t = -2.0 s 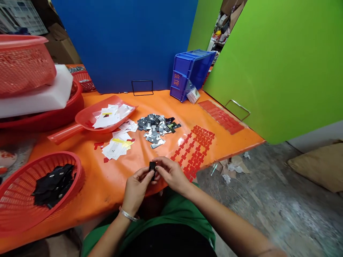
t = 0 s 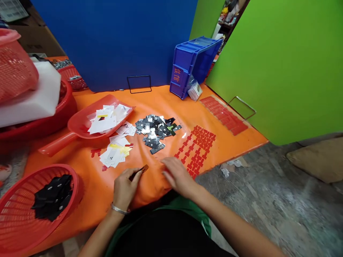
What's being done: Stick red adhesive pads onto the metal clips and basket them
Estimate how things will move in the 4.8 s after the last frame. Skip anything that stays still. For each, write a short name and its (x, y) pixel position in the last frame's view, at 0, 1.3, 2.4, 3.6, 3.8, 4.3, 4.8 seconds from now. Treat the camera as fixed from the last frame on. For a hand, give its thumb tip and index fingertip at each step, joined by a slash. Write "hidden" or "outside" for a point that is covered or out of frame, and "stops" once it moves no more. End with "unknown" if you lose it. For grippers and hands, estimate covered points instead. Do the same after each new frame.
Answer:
black metal clip: (143, 169) (181, 158) (169, 173) stops
small red adhesive pad: hidden (194, 164) (172, 174) (170, 172) (170, 172) (168, 170) (168, 170)
left hand: (141, 171)/(142, 170) (182, 160)/(181, 160) (170, 178)/(171, 172) (170, 176)/(171, 172) (170, 176)/(170, 172) stops
right hand: (167, 170)/(161, 163) (198, 166)/(196, 167) (172, 172)/(177, 171) (169, 172)/(172, 172) (169, 172)/(172, 172) (171, 174)/(171, 173) (172, 168)/(173, 172)

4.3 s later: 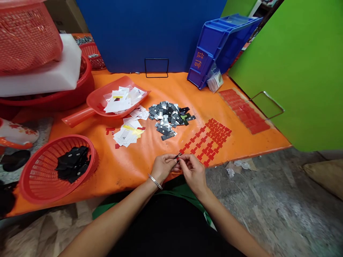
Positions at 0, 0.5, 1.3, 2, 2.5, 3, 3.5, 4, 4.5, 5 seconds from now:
black metal clip: (177, 157) (178, 158) (177, 161) (71, 153) hidden hidden hidden hidden hidden hidden
black metal clip: hidden hidden hidden (169, 134) (147, 155) (155, 162) (164, 163) (196, 160) (194, 157) (194, 156)
left hand: (181, 159)/(180, 158) (182, 159)/(180, 159) (181, 161)/(180, 159) (68, 156)/(71, 149) (145, 158)/(152, 157) (157, 163)/(155, 162) (167, 164)/(162, 162) (197, 161)/(192, 162) (197, 158)/(191, 158) (194, 157)/(192, 159)
right hand: (182, 160)/(181, 159) (183, 155)/(184, 158) (180, 156)/(182, 154) (168, 135)/(168, 134) (155, 158)/(154, 161) (167, 169)/(163, 168) (212, 163)/(210, 165) (203, 164)/(202, 164) (203, 165)/(202, 168) (210, 170)/(208, 172)

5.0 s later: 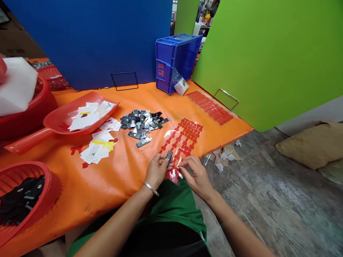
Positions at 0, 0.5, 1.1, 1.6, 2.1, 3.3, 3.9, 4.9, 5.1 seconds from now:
black metal clip: (169, 157) (161, 165) (156, 170) (156, 170) (156, 170) (157, 172) (152, 169) hidden hidden
black metal clip: (144, 142) (144, 142) (144, 142) (144, 142) (144, 142) (144, 142) (144, 142) (143, 146) (142, 157)
small red adhesive pad: (179, 167) (164, 167) (157, 168) (157, 168) (158, 168) (158, 169) hidden hidden hidden
left hand: (169, 158)/(167, 160) (164, 170)/(161, 164) (158, 172)/(158, 167) (159, 171)/(159, 167) (159, 171)/(158, 167) (159, 171)/(156, 169) (154, 170)/(152, 167) (85, 176)/(88, 168) (138, 168)/(139, 157)
right hand: (183, 166)/(182, 169) (166, 165)/(171, 165) (158, 168)/(163, 168) (158, 169)/(162, 168) (158, 169)/(162, 167) (159, 165)/(162, 167) (154, 165)/(161, 157) (148, 144)/(146, 145) (147, 155)/(146, 157)

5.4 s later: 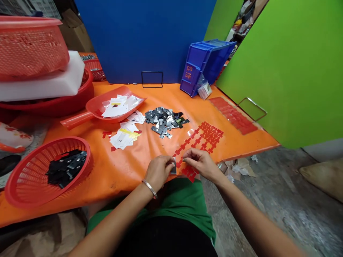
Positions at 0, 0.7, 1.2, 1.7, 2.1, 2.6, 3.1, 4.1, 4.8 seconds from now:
black metal clip: (173, 168) (173, 159) (182, 160) (178, 154) (182, 153) (181, 153) (182, 153) (173, 163) (173, 163)
clear sheet of red adhesive pads: (198, 148) (199, 147) (198, 148) (198, 141) stops
small red adhesive pad: hidden hidden hidden hidden hidden (190, 160) (197, 159) (174, 163) (175, 161)
left hand: (173, 164)/(176, 163) (171, 165)/(173, 161) (186, 159)/(184, 163) (181, 153)/(179, 156) (183, 153)/(182, 153) (183, 153)/(182, 153) (184, 153)/(182, 153) (176, 167)/(175, 163) (175, 165)/(176, 163)
right hand: (184, 158)/(184, 160) (191, 175)/(189, 161) (191, 183)/(191, 166) (193, 167)/(191, 165) (191, 160)/(191, 161) (192, 160)/(190, 163) (197, 159)/(200, 159) (174, 163)/(179, 162) (174, 162)/(178, 162)

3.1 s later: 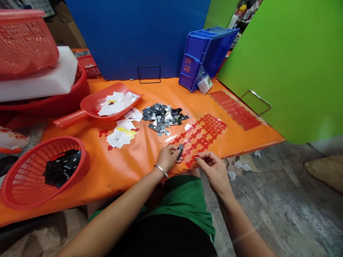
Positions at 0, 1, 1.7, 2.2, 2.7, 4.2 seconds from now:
black metal clip: (180, 151) (170, 162) (170, 162) (171, 165) (171, 165) hidden
small red adhesive pad: (196, 157) (172, 161) (172, 160) (172, 159) (172, 159) hidden
left hand: (182, 151)/(180, 151) (173, 166)/(173, 162) (173, 163)/(173, 162) (173, 164)/(173, 162) (175, 163)/(173, 162) (115, 169)/(121, 164)
right hand: (195, 157)/(198, 157) (171, 162)/(176, 161) (171, 161)/(176, 161) (176, 158)/(176, 160) (175, 157)/(176, 160) (156, 130)/(156, 131)

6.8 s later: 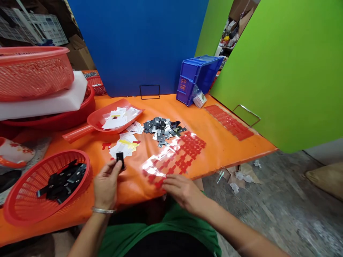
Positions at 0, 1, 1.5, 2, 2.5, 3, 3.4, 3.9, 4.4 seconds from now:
black metal clip: (120, 161) (172, 145) (172, 143) (171, 152) (164, 168) stops
clear sheet of red adhesive pads: (175, 158) (170, 166) stops
small red adhesive pad: hidden hidden (181, 149) (175, 156) (166, 167) stops
left hand: (123, 162)/(120, 160) (175, 144)/(171, 145) (175, 143)/(172, 144) (175, 155)/(172, 152) (168, 172)/(168, 167) (167, 172)/(168, 168) (167, 171)/(167, 168) stops
right hand: (170, 192)/(161, 189) (183, 150)/(183, 150) (183, 151)/(183, 151) (177, 155)/(181, 155) (167, 167)/(170, 166) (166, 168)/(169, 166) (166, 168)/(169, 167) (170, 166)/(169, 166) (169, 164)/(169, 165)

